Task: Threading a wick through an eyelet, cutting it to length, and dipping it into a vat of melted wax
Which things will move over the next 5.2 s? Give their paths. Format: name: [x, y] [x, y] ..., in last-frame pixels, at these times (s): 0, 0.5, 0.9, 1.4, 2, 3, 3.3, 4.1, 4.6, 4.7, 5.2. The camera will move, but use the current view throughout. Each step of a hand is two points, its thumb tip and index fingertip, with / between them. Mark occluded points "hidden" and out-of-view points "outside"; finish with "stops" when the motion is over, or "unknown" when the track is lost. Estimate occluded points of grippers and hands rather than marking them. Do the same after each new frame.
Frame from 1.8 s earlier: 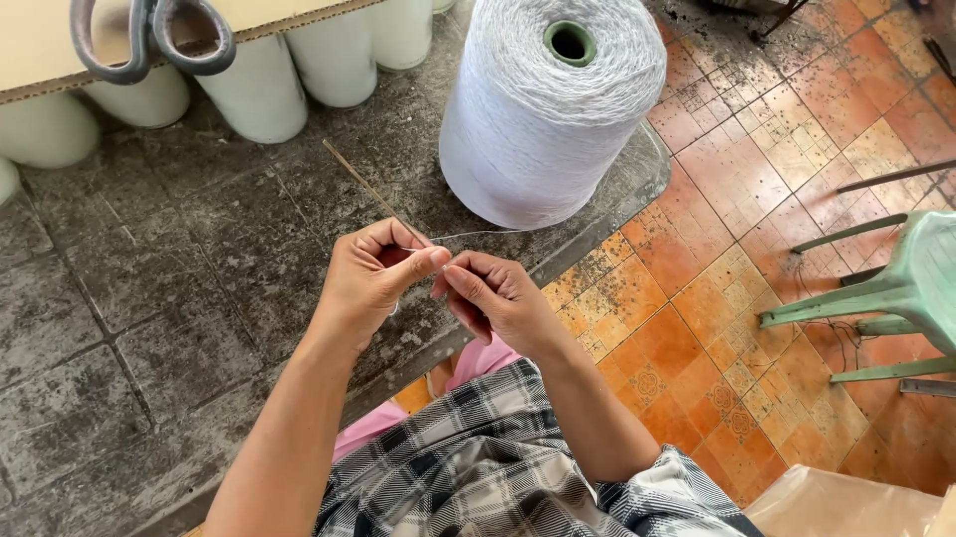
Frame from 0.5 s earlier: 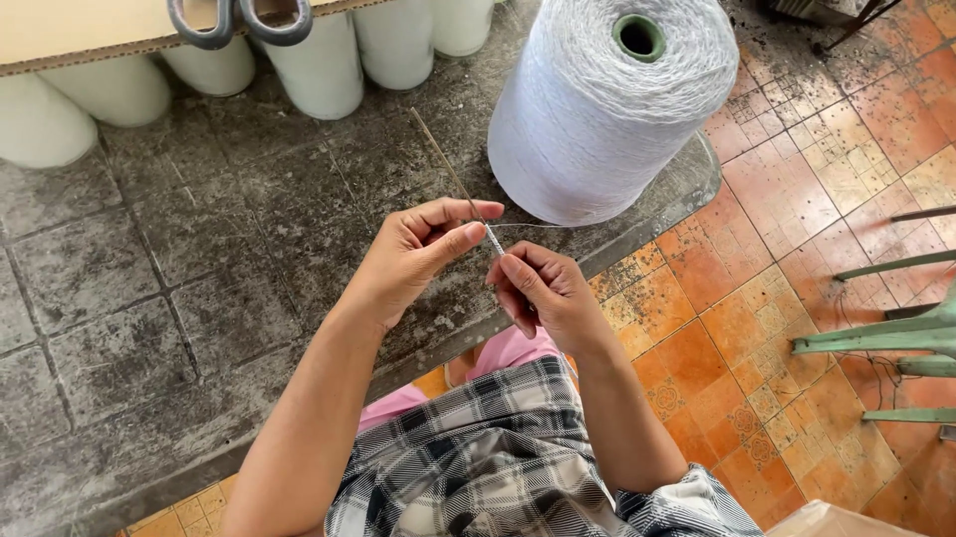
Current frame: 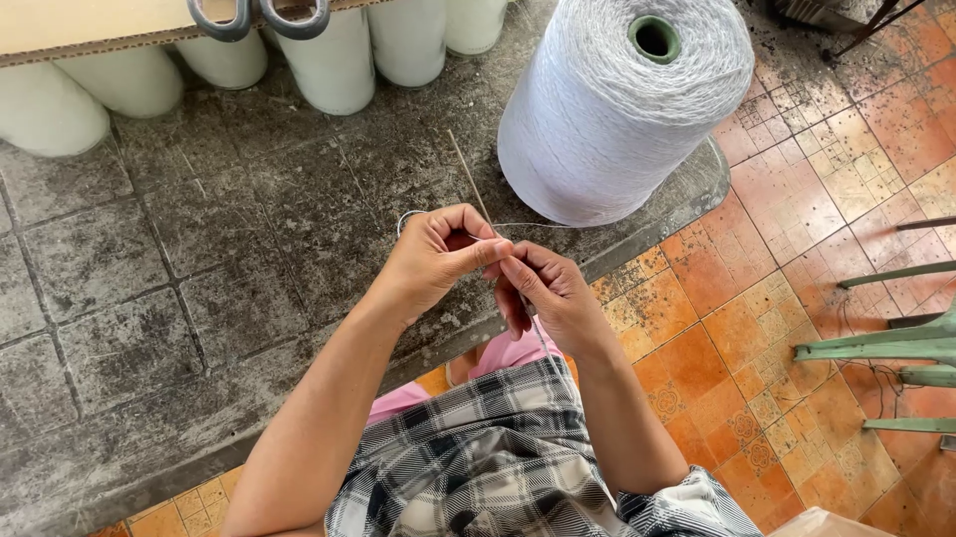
thin wooden stick wrapped in white thread: [508, 264] [499, 259] [503, 258] [499, 267] [499, 278] [492, 257] [500, 250] [506, 251] [492, 277] [491, 277] [504, 268]
white wick thread strand: [505, 225] [505, 225] [512, 225] [501, 225] [504, 228] [464, 227] [497, 230] [487, 227] [470, 227] [477, 229] [503, 229]
left hand: [508, 249]/[499, 242] [511, 244]/[499, 239] [503, 236]/[497, 234] [483, 220]/[457, 227] [488, 239]/[471, 237] [491, 226]/[472, 227] [487, 234]/[485, 229] [483, 225]/[483, 214] [490, 235]/[486, 222] stops
right hand: [506, 259]/[493, 276] [504, 260]/[488, 278] [507, 260]/[490, 278] [737, 336]/[767, 354] [505, 280]/[518, 285] [468, 248]/[493, 238] [488, 241]/[483, 251] [498, 236]/[492, 250] [486, 243]/[481, 245] [471, 251]/[479, 246] [495, 251]/[484, 271]

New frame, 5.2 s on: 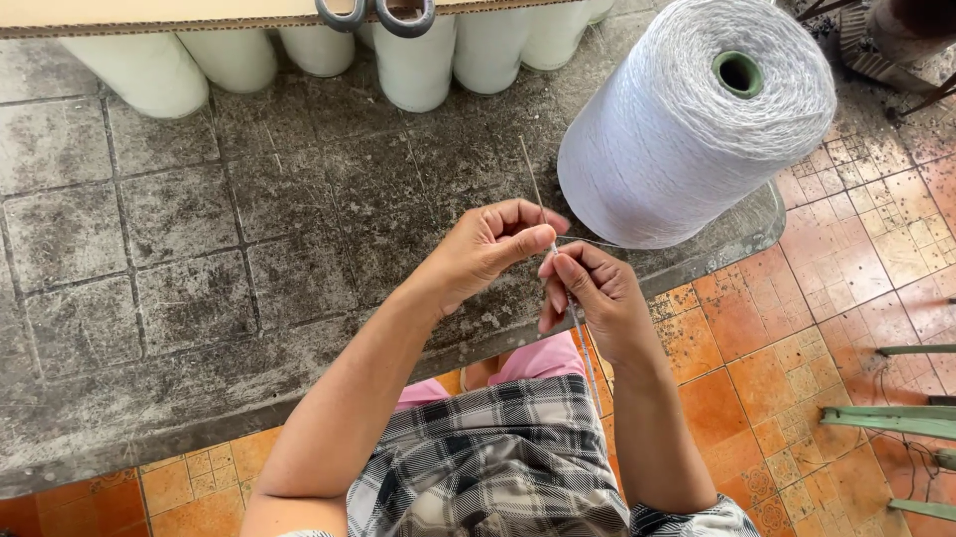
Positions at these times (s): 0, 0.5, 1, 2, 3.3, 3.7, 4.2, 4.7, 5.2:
left hand: [557, 240]/[555, 233] [554, 243]/[549, 232] [559, 236]/[558, 226] [554, 236]/[548, 228] [561, 240]/[566, 227] [564, 251]/[555, 244] [561, 259]/[553, 245] [562, 249]/[565, 235] [563, 243]/[563, 233]

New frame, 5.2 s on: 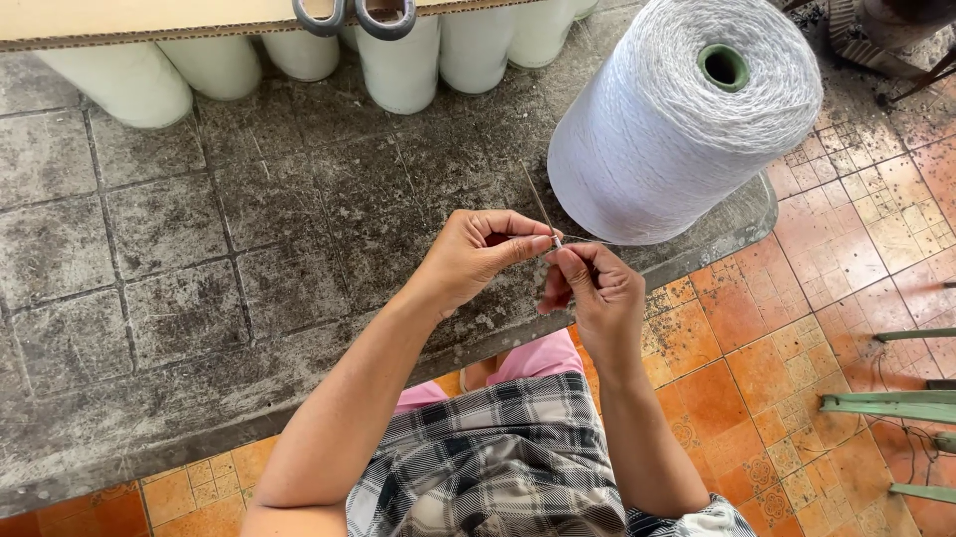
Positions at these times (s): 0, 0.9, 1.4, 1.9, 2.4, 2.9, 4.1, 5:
thin wooden stick wrapped in white thread: [572, 276] [567, 284] [567, 280] [567, 279] [568, 279] [568, 280] [566, 286] [562, 295]
white wick thread strand: [571, 236] [573, 238] [567, 238] [562, 240] [531, 254] [528, 263] stops

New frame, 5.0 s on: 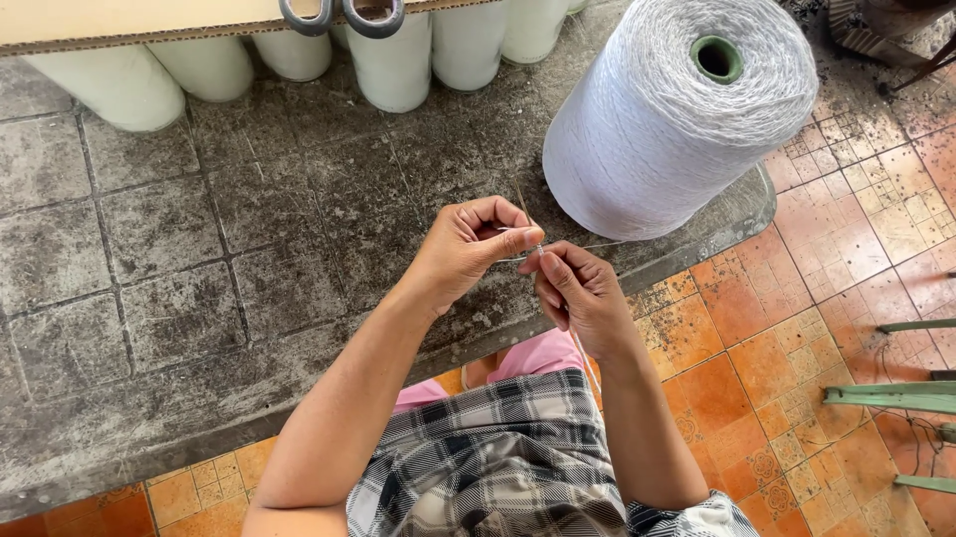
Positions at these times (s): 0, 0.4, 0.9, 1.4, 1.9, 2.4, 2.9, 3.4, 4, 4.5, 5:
white wick thread strand: [523, 258] [526, 257] [527, 256] [543, 250] [526, 259] stops
left hand: [540, 236]/[537, 226] [545, 243]/[540, 231] [542, 242]/[540, 226] [545, 248]/[529, 243] [543, 238]/[548, 225] [545, 245]/[534, 235] [541, 237]/[544, 225] stops

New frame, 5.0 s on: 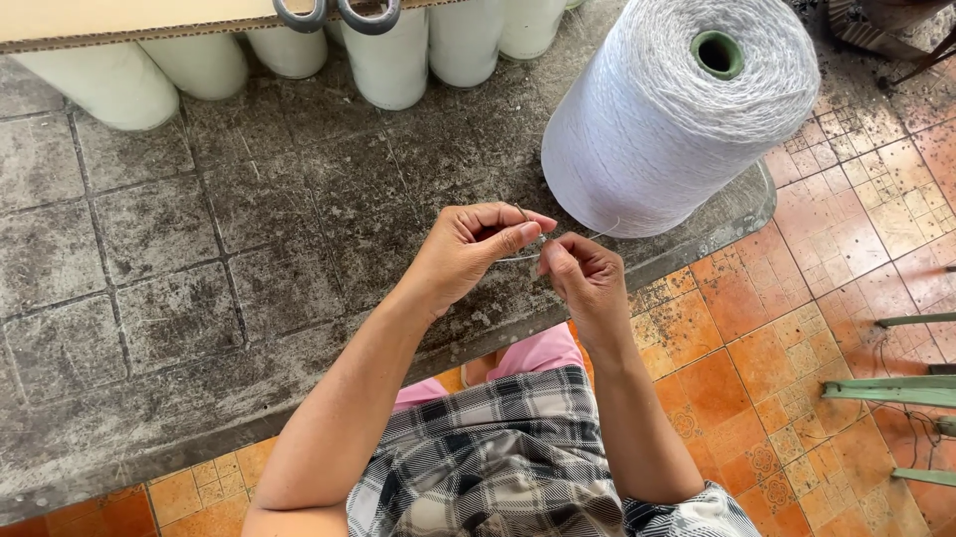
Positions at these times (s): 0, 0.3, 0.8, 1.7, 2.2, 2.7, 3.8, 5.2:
thin wooden stick wrapped in white thread: [574, 292] [571, 293] [574, 290] [570, 300] [572, 300] [565, 305] [601, 298] [666, 303]
white wick thread strand: [523, 258] [520, 257] [520, 248] [523, 249] [533, 247] [552, 237] [548, 224] [532, 206]
left hand: [542, 230]/[545, 227] [542, 230]/[546, 228] [534, 219]/[538, 218] [541, 230]/[538, 227] [544, 230]/[554, 218] [534, 238]/[523, 238] [548, 244]/[543, 250] [554, 263]/[551, 273]
right hand: [549, 242]/[540, 269] [544, 242]/[537, 273] [533, 242]/[542, 247] [546, 247]/[532, 257] [558, 250]/[538, 261] [541, 259]/[524, 273] [559, 254]/[551, 264] [559, 272]/[553, 277]

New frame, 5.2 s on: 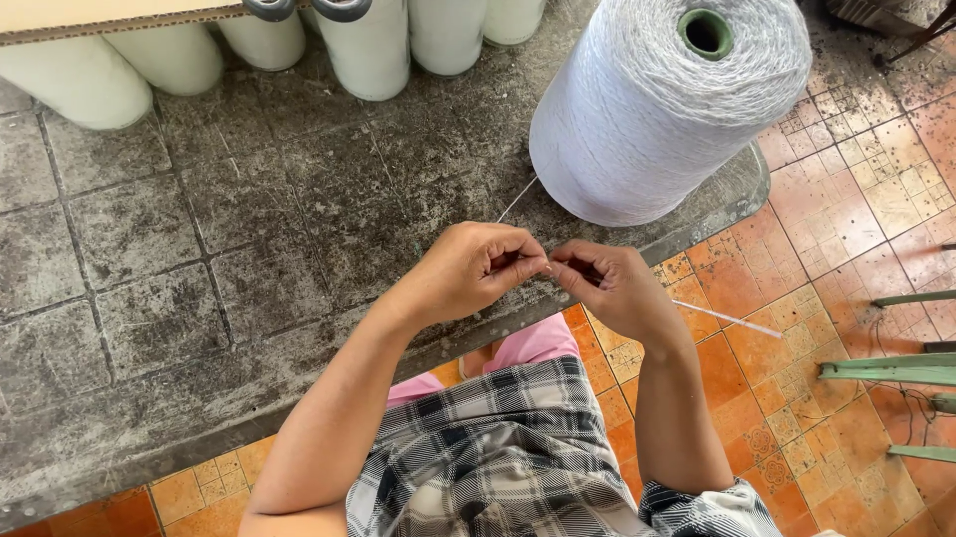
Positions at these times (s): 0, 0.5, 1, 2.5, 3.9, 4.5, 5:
thin wooden stick wrapped in white thread: [657, 297] [623, 290] [642, 300] [640, 299] [622, 301] [626, 307] [605, 289]
white wick thread strand: [517, 200] [507, 189] [507, 189] [504, 176] [501, 174] [502, 178] [497, 172]
left hand: [541, 258]/[538, 269] [536, 283]/[542, 288] [540, 276]/[539, 285] [542, 250]/[533, 259] [538, 249]/[527, 256] [542, 256]/[532, 260] [532, 265]/[529, 268]
right hand: [549, 267]/[542, 272] [559, 267]/[551, 274] [552, 258]/[547, 265] [552, 260]/[544, 267] [557, 245]/[546, 253] [533, 259]/[536, 279] [544, 261]/[554, 288]

